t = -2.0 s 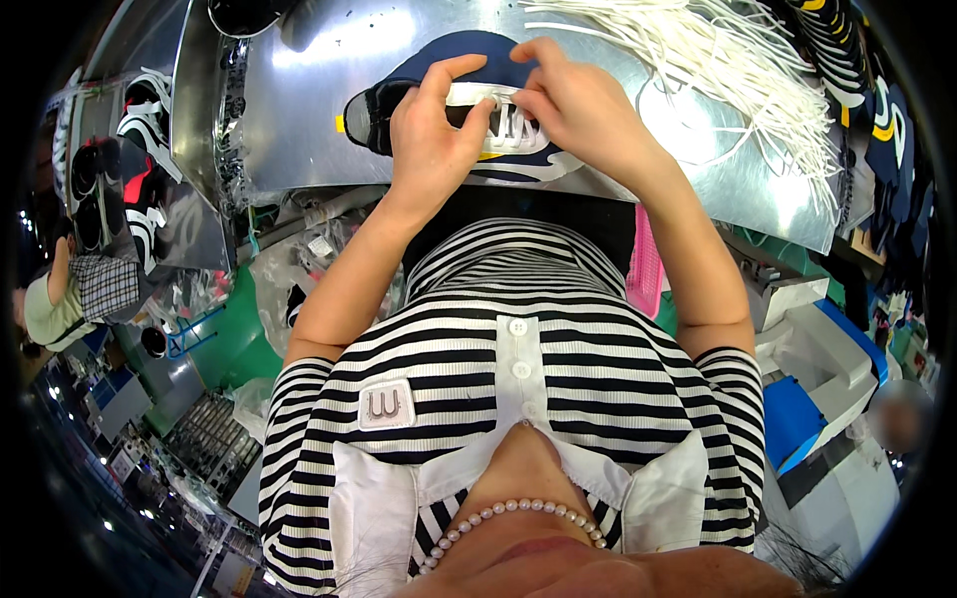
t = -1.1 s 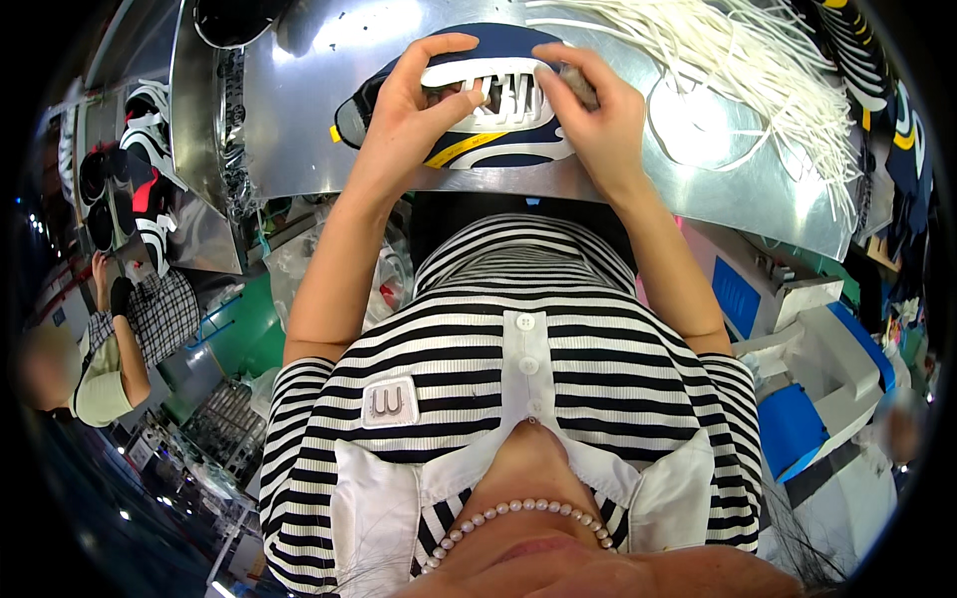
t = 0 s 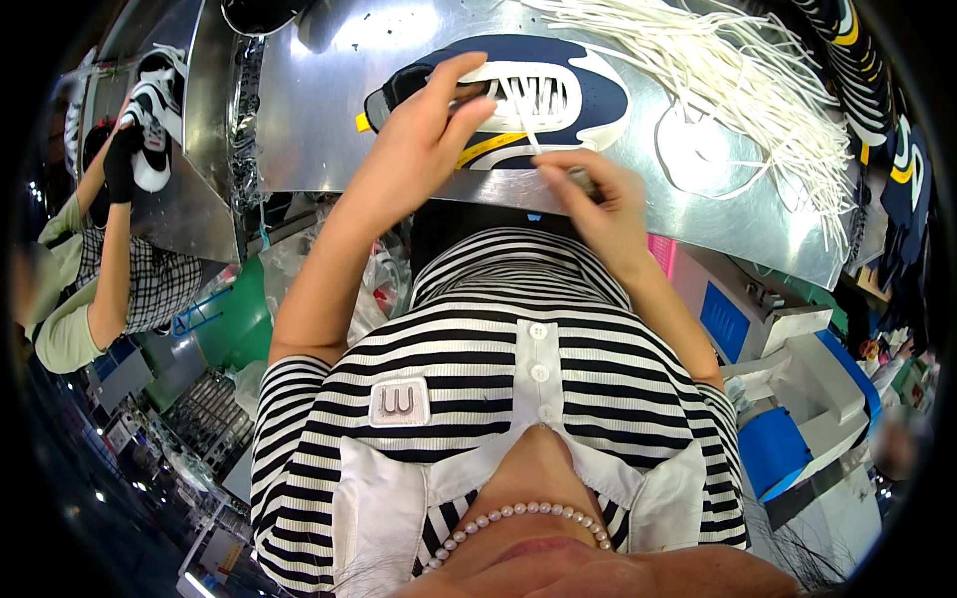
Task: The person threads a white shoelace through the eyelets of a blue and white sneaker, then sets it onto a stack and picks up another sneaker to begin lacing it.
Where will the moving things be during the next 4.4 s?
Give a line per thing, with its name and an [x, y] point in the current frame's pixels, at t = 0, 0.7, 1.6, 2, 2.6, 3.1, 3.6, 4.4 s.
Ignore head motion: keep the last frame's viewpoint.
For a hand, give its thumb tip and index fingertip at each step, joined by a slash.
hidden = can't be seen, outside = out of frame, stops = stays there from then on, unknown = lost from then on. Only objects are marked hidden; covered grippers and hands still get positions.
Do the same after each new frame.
navy and white sneaker upper: [501, 102] [487, 111] [494, 110] [500, 135] [496, 124] [265, 24] outside outside
white shoelace: [520, 102] [508, 103] [523, 114] [539, 137] [530, 124] [271, 40] outside outside
left hand: [489, 103]/[484, 65] [508, 139]/[492, 112] [511, 159]/[514, 132] [507, 181]/[487, 170] [437, 184]/[419, 151] outside outside unknown
right hand: [541, 173]/[538, 160] [518, 100]/[520, 100] [528, 151]/[542, 147] [576, 84]/[586, 74] [576, 89]/[583, 79] [612, 91]/[603, 87] [605, 96]/[601, 89] [722, 129]/[722, 119]

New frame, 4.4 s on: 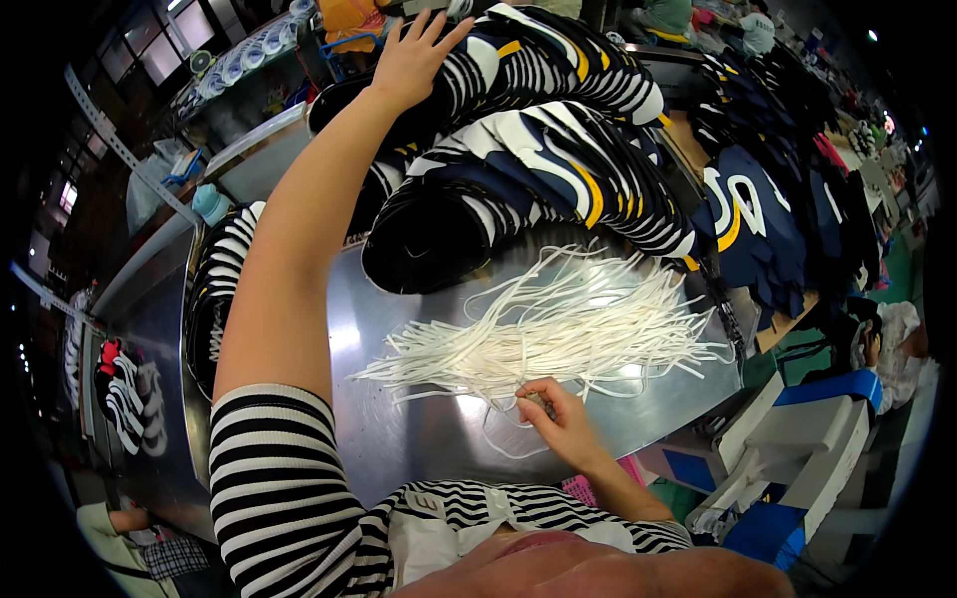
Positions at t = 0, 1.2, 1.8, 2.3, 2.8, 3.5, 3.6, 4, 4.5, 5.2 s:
stack of nested sneaker uppers: [441, 82] [344, 348] [346, 323] stops
navy and white sneaker upper: hidden hidden [293, 452] [324, 417] [333, 408] [259, 386] [268, 349] [299, 335] stops
navy and white sneaker upper: hidden hidden hidden hidden [363, 478] [336, 444] [325, 444] [381, 457] [372, 449] [361, 468]
white shoelace: hidden hidden [475, 361] [479, 454] [428, 513] [398, 463] [392, 482] [428, 458] [422, 448] [409, 477]
left hand: [422, 70]/[464, 27] [304, 352]/[292, 337] [301, 486]/[295, 479] [417, 482]/[418, 474] [312, 450]/[303, 422] [266, 433]/[251, 425] [260, 403]/[244, 390] [362, 460]/[353, 448] [388, 433]/[411, 425] [379, 467]/[388, 460]
right hand: [517, 405]/[518, 395] [494, 379]/[499, 369] [464, 362]/[466, 353] [501, 446]/[463, 418] [383, 471]/[382, 463] [393, 462]/[392, 453] [363, 462]/[361, 451] [423, 453]/[419, 445] [411, 434]/[412, 430] [403, 475]/[406, 475]

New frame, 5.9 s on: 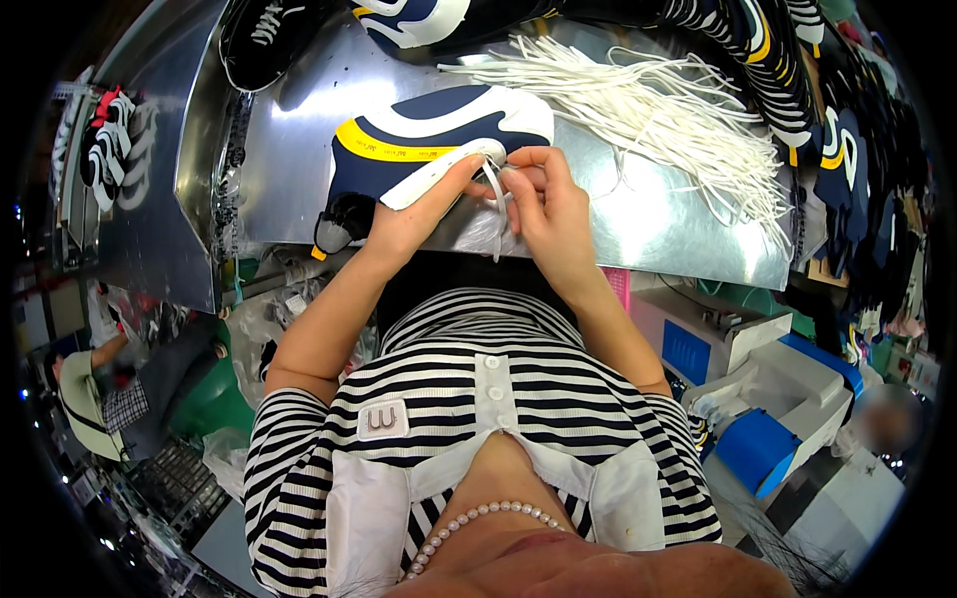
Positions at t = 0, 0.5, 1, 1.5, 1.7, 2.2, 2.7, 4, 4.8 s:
navy and white sneaker upper: [437, 152] [417, 196] [404, 164] [419, 145] [406, 145] [373, 117] [433, 180] [441, 182] [408, 181]
white shoelace: [496, 194] [481, 235] [474, 219] [478, 191] [463, 185] [460, 159] [518, 203] [492, 157] [460, 226]
left hand: [473, 168]/[481, 158] [467, 197]/[462, 162] [462, 189]/[468, 176] [446, 197]/[445, 175] [442, 188]/[436, 167] [403, 157]/[393, 125] [451, 199]/[449, 174] [468, 197]/[475, 172] [457, 198]/[458, 208]
right hand: [505, 174]/[511, 167] [479, 164]/[489, 159] [505, 170]/[523, 141] [503, 134]/[521, 121] [517, 149]/[523, 139] [486, 257]/[490, 260] [540, 217]/[529, 204] [479, 182]/[495, 175] [489, 179]/[527, 143]

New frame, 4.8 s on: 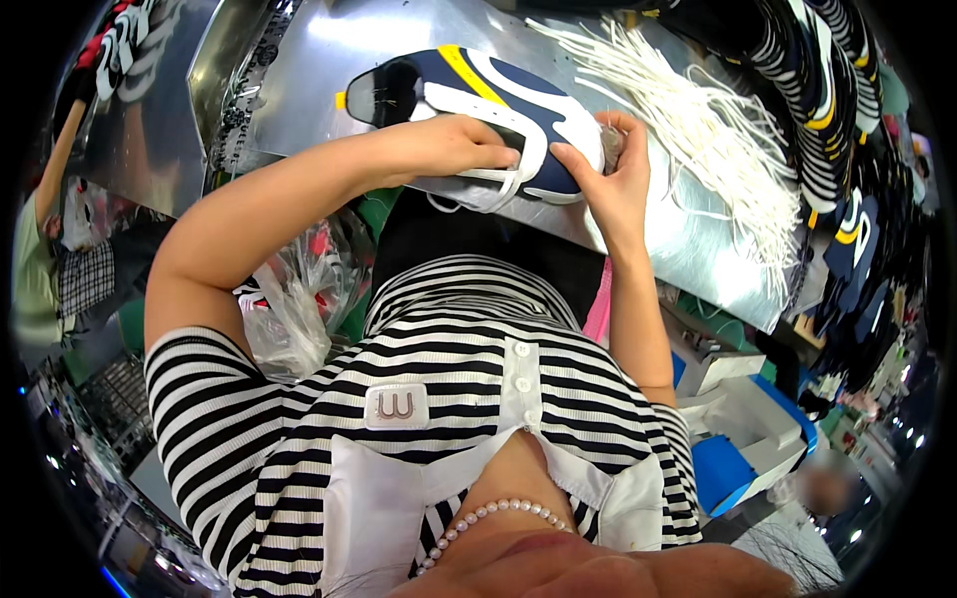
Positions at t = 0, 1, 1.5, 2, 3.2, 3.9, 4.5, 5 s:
navy and white sneaker upper: [478, 123] [541, 145] [564, 134] [507, 127] [520, 131] [521, 124] [501, 139] [511, 143]
white shoelace: [505, 185] [354, 85] [568, 158] [538, 158] [553, 174] [553, 166] [461, 72] [552, 155]
left hand: [514, 155]/[504, 166] [165, 67]/[160, 70] [549, 91]/[551, 83] [521, 100]/[504, 116] [543, 137]/[529, 139] [537, 130]/[528, 145] unknown
right hand: [553, 146]/[597, 122] [610, 152]/[625, 139] [626, 140]/[632, 128] [559, 127]/[564, 110] [576, 151]/[581, 147] [597, 111]/[592, 107] [569, 98]/[571, 97] [591, 138]/[588, 120]

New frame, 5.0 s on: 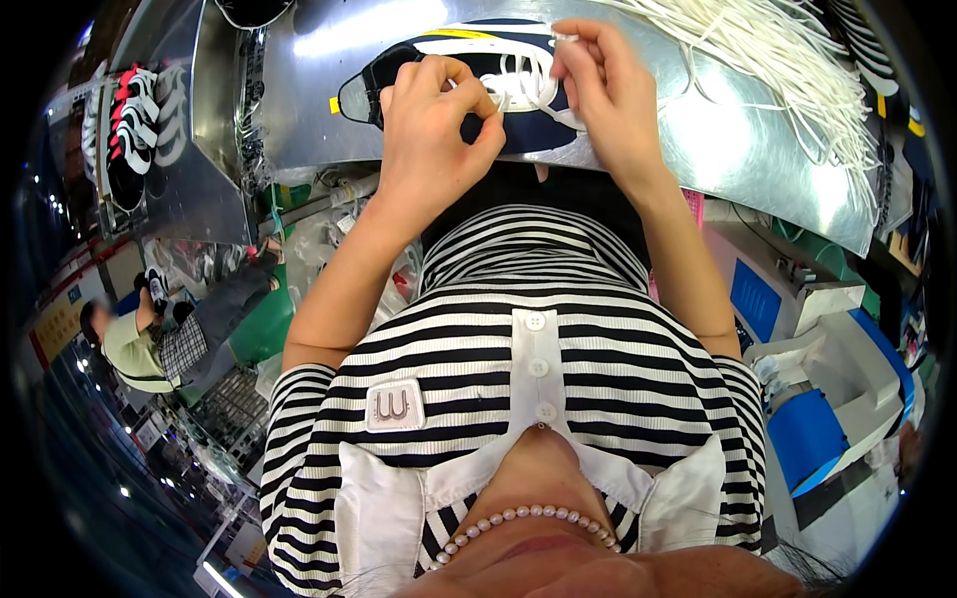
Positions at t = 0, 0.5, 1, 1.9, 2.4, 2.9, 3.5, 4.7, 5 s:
navy and white sneaker upper: [471, 87] [479, 81] [484, 73] [486, 62] [482, 65] [486, 76] [485, 87] [482, 94] [469, 65]
white shoelace: [526, 84] [536, 63] [547, 73] [545, 70] [547, 90] [535, 124] [544, 97] [551, 112] [524, 101]
left hand: [491, 122]/[483, 116] [494, 114]/[489, 106] [501, 104]/[483, 92] [510, 114]/[507, 93] [493, 111]/[492, 101] [498, 132]/[505, 121] [517, 82]/[493, 54] [519, 90]/[504, 59] [499, 77]/[501, 45]
right hand: [563, 51]/[556, 34] [616, 18]/[555, 0] [573, 90]/[586, 78] [537, 96]/[551, 105] [600, 137]/[613, 131] [522, 106]/[529, 100] [513, 56]/[518, 61] [545, 87]/[563, 64] [536, 72]/[535, 45]

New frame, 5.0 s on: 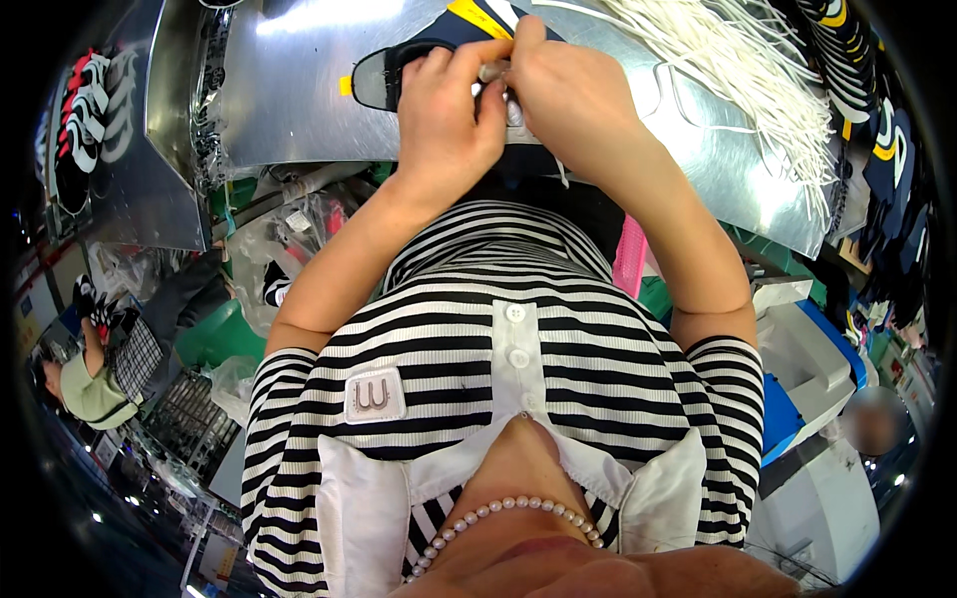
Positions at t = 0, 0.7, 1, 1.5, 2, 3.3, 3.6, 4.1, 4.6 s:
navy and white sneaker upper: [471, 72] [485, 60] [492, 50] [476, 17] [492, 19] [487, 54] [476, 65] [474, 73] [490, 75]
white shoelace: [516, 111] [525, 61] [534, 71] [513, 25] [541, 78] [539, 60] [533, 70] [497, 108] hidden
left hand: [495, 85]/[503, 53] [463, 45]/[465, 18] [513, 96]/[504, 64] [496, 45]/[493, 20] [503, 69]/[513, 37] [520, 98]/[502, 82] [500, 111]/[492, 97] [487, 117]/[489, 107] [503, 121]/[507, 100]
right hand: [530, 82]/[535, 56] [562, 43]/[573, 37] [536, 118]/[555, 121] [545, 230]/[543, 212] [519, 194]/[514, 183] [540, 100]/[554, 97] [534, 105]/[552, 100] [515, 93]/[512, 77] unknown

